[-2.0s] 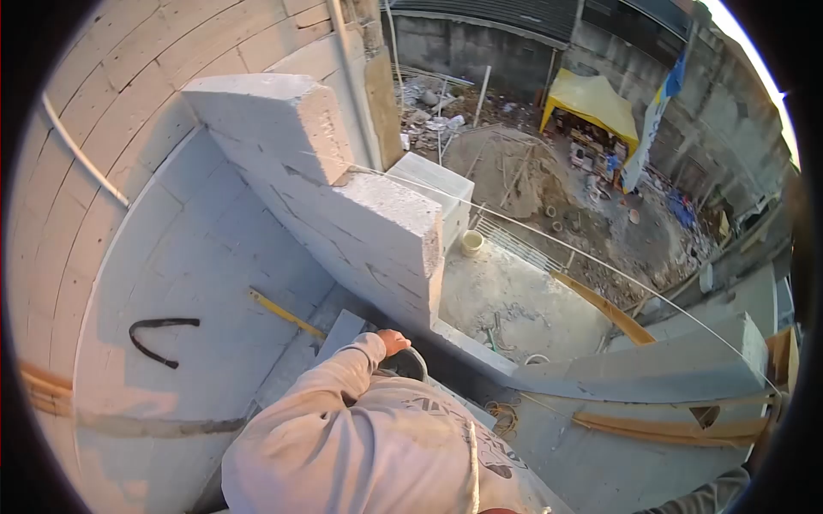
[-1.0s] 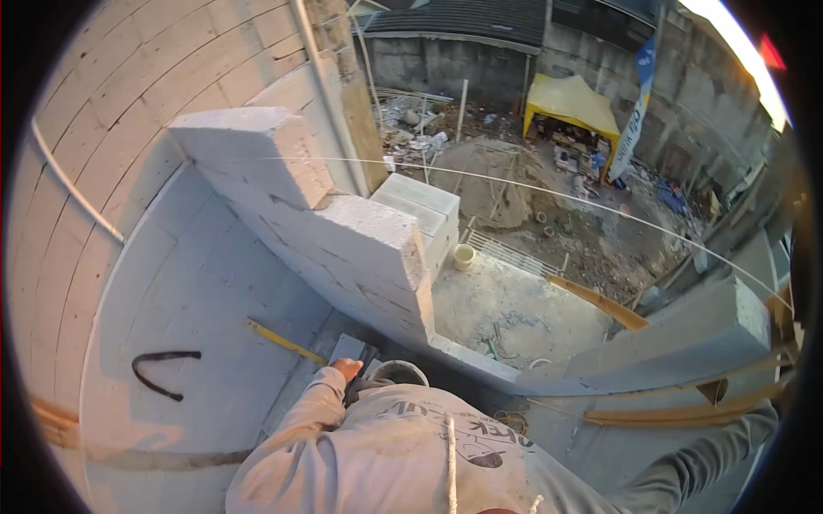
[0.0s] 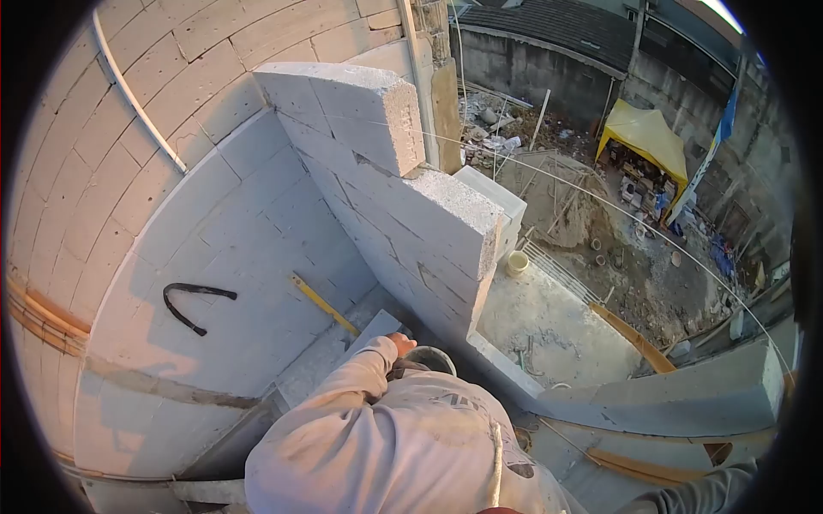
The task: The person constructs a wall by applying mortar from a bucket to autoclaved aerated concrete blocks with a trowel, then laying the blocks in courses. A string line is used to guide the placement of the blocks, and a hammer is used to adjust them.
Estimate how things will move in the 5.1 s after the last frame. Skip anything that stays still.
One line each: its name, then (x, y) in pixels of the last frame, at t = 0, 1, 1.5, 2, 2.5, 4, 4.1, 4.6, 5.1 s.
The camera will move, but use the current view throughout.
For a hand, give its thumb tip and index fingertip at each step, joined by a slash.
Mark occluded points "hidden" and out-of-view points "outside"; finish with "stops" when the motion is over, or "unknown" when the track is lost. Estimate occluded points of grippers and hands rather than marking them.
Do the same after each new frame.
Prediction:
white string line: (630, 217) (631, 222) (688, 257) (684, 257) (622, 217) (624, 214) (623, 213) (603, 216) (589, 221)
left hand: (417, 345)/(410, 346) (420, 351)/(413, 349) (421, 346)/(417, 346) (424, 348)/(419, 347) (433, 342)/(426, 341) (437, 341)/(429, 340) (436, 341)/(428, 340) (432, 343)/(423, 343) (429, 344)/(421, 343)

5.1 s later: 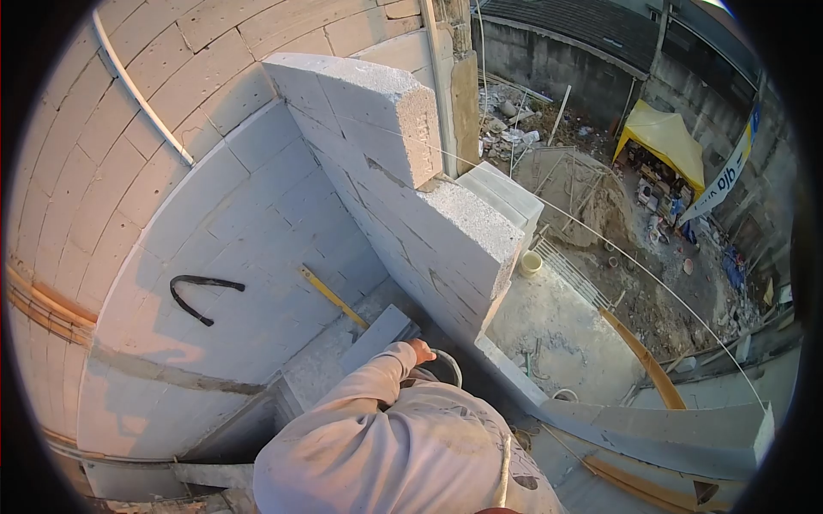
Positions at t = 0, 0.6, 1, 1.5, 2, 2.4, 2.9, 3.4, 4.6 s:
white string line: (611, 244) (603, 245) (600, 313) (528, 375) (587, 404) (487, 339) stops
mortar bucket: (436, 369) (436, 369) (436, 369) (436, 369) (436, 369) (436, 369) (436, 369) (435, 381) (443, 398)
left hand: (436, 358)/(428, 355) (427, 361)/(421, 359) (430, 356)/(425, 357) (421, 342)/(415, 341) (369, 333)/(368, 330) (418, 315)/(417, 313) (428, 350)/(423, 342) (445, 345)/(434, 349) (446, 372)/(438, 375)

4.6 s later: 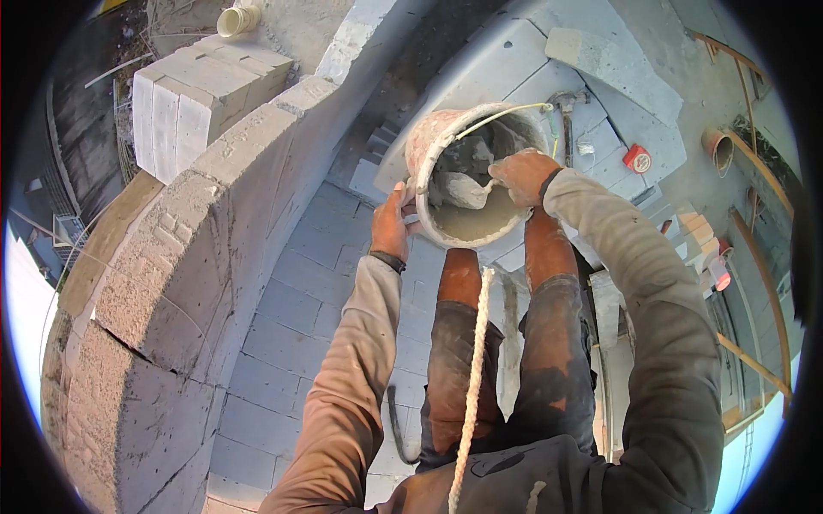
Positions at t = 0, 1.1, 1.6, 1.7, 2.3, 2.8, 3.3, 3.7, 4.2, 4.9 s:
mortar bucket: (473, 177) (336, 449) stops
left hand: (398, 184)/(416, 186) (270, 427)/(266, 401) (338, 401)/(347, 385) (346, 396)/(356, 380) (285, 409)/(296, 389) (319, 406)/(330, 392) (292, 404)/(305, 385) (295, 401)/(308, 380) (295, 383)/(305, 366) (272, 381)/(281, 362)

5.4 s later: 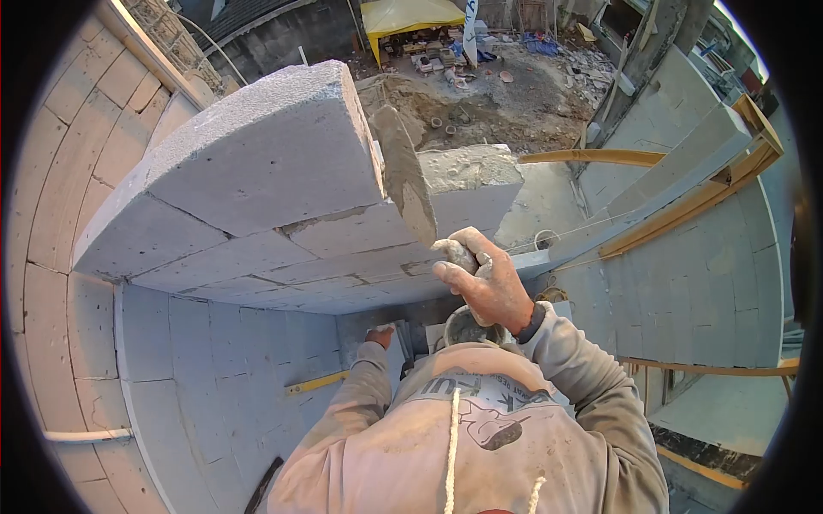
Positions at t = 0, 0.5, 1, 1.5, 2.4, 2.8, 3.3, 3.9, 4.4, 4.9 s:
steel trowel with wooden handle: (410, 190) (367, 154) (418, 164) (411, 193) (398, 190) (394, 191) (381, 198) (524, 331) (507, 348) (474, 336)
left hand: (392, 327)/(388, 328) (373, 352)/(371, 354) (383, 326)/(380, 328) (381, 348)/(377, 354) (385, 334)/(381, 336) (390, 342)/(386, 346) (388, 334)/(384, 336) (386, 331)/(383, 333) (444, 342)/(437, 340) (433, 363)/(424, 367)
right hand: (443, 271)/(448, 256) (391, 236)/(412, 213) (432, 258)/(442, 240) (440, 281)/(448, 261) (425, 266)/(434, 257) (448, 287)/(451, 263) (414, 267)/(421, 252) (543, 355)/(543, 346) (517, 358)/(518, 359) (479, 342)/(480, 344)

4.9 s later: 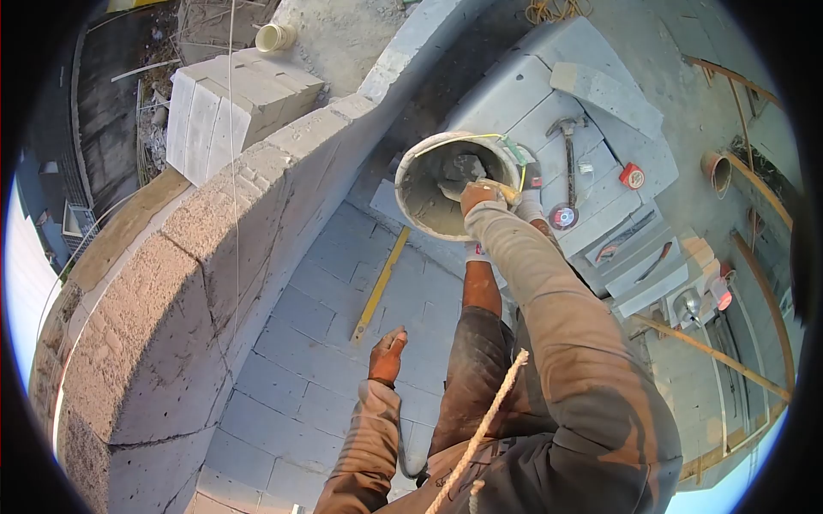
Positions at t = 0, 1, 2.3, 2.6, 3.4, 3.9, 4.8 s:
steel trowel with wooden handle: (455, 191) (458, 226) hidden hidden hidden hidden hidden
left hand: (402, 334)/(401, 329) (406, 341)/(407, 331) (357, 375)/(358, 364) (322, 370)/(328, 358) (326, 377)/(331, 367) (316, 369)/(321, 355) (324, 361)/(334, 348)
right hand: (469, 198)/(474, 197) (518, 241)/(508, 219) outside unknown

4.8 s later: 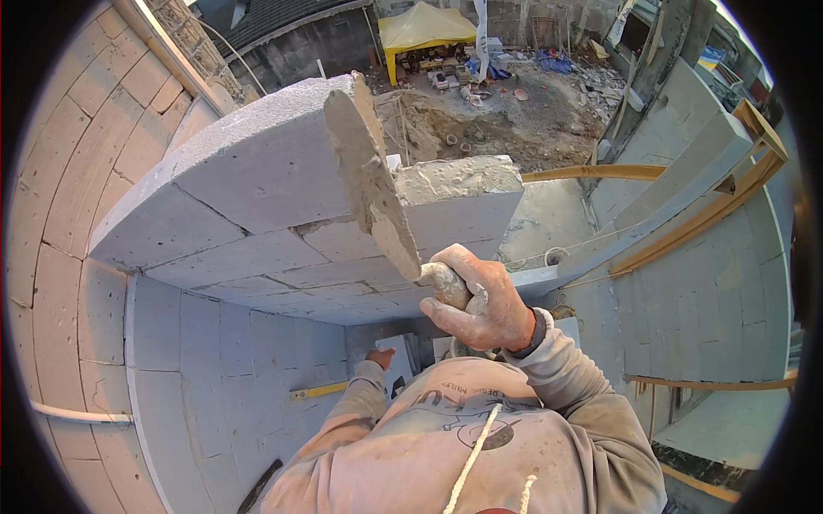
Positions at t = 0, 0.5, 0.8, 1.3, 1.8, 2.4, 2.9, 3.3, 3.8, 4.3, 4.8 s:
steel trowel with wooden handle: (381, 206) (451, 180) (423, 188) (441, 256) (504, 187) (437, 188) (533, 208) (523, 234) (530, 161) (525, 108) (505, 130)
left hand: (392, 348)/(390, 352) (393, 350)/(390, 353) (402, 351)/(397, 353) (400, 344)/(396, 347) (396, 353)/(392, 356) (412, 349)/(410, 353) (409, 335)/(406, 337) (404, 340)/(401, 344) (390, 352)/(387, 355) (389, 361)/(390, 364) (421, 365)/(424, 371)
right hand: (433, 303)/(438, 270) (485, 268)/(491, 242) (474, 251)/(477, 237) (505, 309)/(513, 293) (557, 247)/(562, 229) (508, 215)/(502, 200) (591, 255)/(592, 241) (570, 314)/(570, 298) (588, 191)/(588, 180) (566, 103)/(585, 112) (534, 115)/(566, 126)

